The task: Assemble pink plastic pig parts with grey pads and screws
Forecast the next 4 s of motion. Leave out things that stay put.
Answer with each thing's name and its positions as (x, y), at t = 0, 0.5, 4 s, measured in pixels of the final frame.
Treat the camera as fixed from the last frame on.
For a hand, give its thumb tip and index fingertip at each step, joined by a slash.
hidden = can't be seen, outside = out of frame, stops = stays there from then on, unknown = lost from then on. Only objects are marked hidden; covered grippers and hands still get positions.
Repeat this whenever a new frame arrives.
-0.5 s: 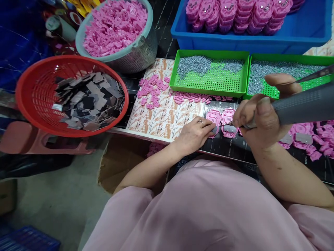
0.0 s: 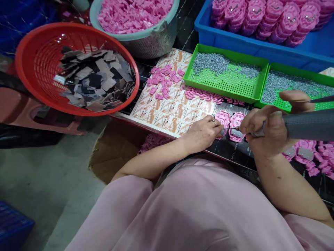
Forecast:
grey electric screwdriver: (304, 125) hidden outside

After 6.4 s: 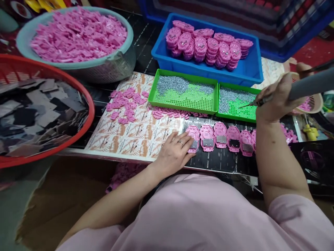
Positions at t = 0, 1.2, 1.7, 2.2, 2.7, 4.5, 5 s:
grey electric screwdriver: (306, 86) (231, 145) (263, 125) (292, 107) (292, 78) (208, 131) outside
left hand: (195, 152)/(195, 140) (194, 153)/(201, 145) (195, 152)/(200, 144) (192, 152)/(199, 144) (192, 152)/(198, 145) (197, 151)/(201, 143) (192, 150)/(199, 137)
right hand: (288, 73)/(288, 77) (217, 145)/(213, 133) unknown

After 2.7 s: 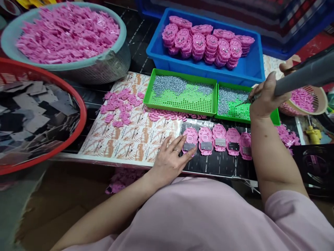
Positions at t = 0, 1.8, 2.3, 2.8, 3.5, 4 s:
grey electric screwdriver: (296, 79) (204, 141) outside (328, 125) (328, 125) hidden
pink pig shell with grey pad: (190, 141) (188, 142) (191, 139) (189, 134) (162, 143) (163, 146)
pink pig shell with grey pad: (206, 141) (206, 141) (206, 141) (203, 133) (178, 141) (180, 142)
pink pig shell with grey pad: (220, 137) (220, 137) (220, 137) (220, 137) (194, 142) (196, 147)
pink pig shell with black pad: (233, 142) (233, 142) (233, 142) (233, 142) (210, 149) (212, 151)
pink pig shell with grey pad: (246, 146) (246, 146) (246, 146) (246, 146) (221, 147) (227, 154)
pink pig shell with grey pad: (259, 147) (259, 147) (259, 147) (259, 147) (236, 145) (240, 154)
left hand: (190, 156)/(196, 148) (195, 155)/(199, 147) (190, 154)/(197, 140) (213, 159)/(222, 141) (193, 167)/(205, 153) (192, 169)/(200, 149)
right hand: (272, 72)/(279, 72) (172, 143)/(185, 146) (322, 114)/outside unknown

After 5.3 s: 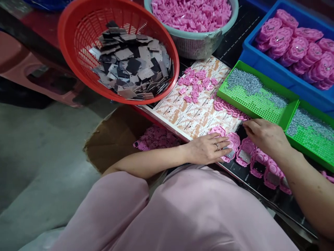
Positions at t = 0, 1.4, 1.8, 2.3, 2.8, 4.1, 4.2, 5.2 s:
left hand: (224, 160)/(230, 151) (226, 160)/(231, 151) (226, 160)/(231, 150) (225, 159)/(230, 150) (226, 159)/(231, 150) (239, 167)/(246, 158) (238, 167)/(247, 158) (258, 178)/(269, 166)
right hand: (246, 127)/(243, 124) (218, 101)/(217, 102) (212, 98)/(214, 102) (231, 128)/(231, 130) (230, 125)/(234, 122) (242, 136)/(242, 137) (240, 136)/(243, 136) (266, 135)/(263, 132)

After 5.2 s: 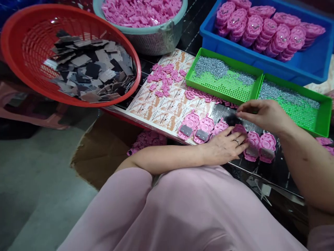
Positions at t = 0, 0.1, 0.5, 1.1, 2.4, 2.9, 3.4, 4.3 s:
pink pig shell with grey pad: (252, 146) (252, 146) (252, 146) (252, 146) (250, 146) (250, 145) (250, 139) (249, 138)
left hand: (239, 156)/(247, 142) (239, 155)/(246, 140) (234, 155)/(240, 143) (236, 154)/(240, 145) (243, 157)/(252, 152) (244, 155)/(252, 152) (252, 159)/(259, 152) (260, 162)/(266, 158)
right hand: (236, 112)/(236, 112) (240, 118)/(240, 118) (231, 123)/(233, 125) (222, 105)/(218, 107) (243, 130)/(244, 128) (244, 115)/(242, 112) (244, 114)/(241, 114) (260, 135)/(260, 134)

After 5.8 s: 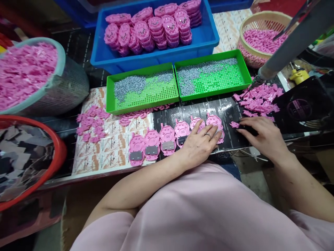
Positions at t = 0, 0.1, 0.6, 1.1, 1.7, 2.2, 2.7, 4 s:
small pink plastic piece: (234, 125) (233, 124) (233, 124) (215, 120) hidden hidden hidden hidden
small pink plastic piece: hidden hidden hidden hidden hidden hidden (230, 105) (226, 114)
right hand: (240, 131)/(239, 125) (238, 129)/(235, 124) (241, 123)/(230, 121) (224, 122)/(220, 118) (218, 124)/(213, 119) (218, 124)/(212, 118) (237, 100)/(233, 102) (228, 116)/(227, 114)

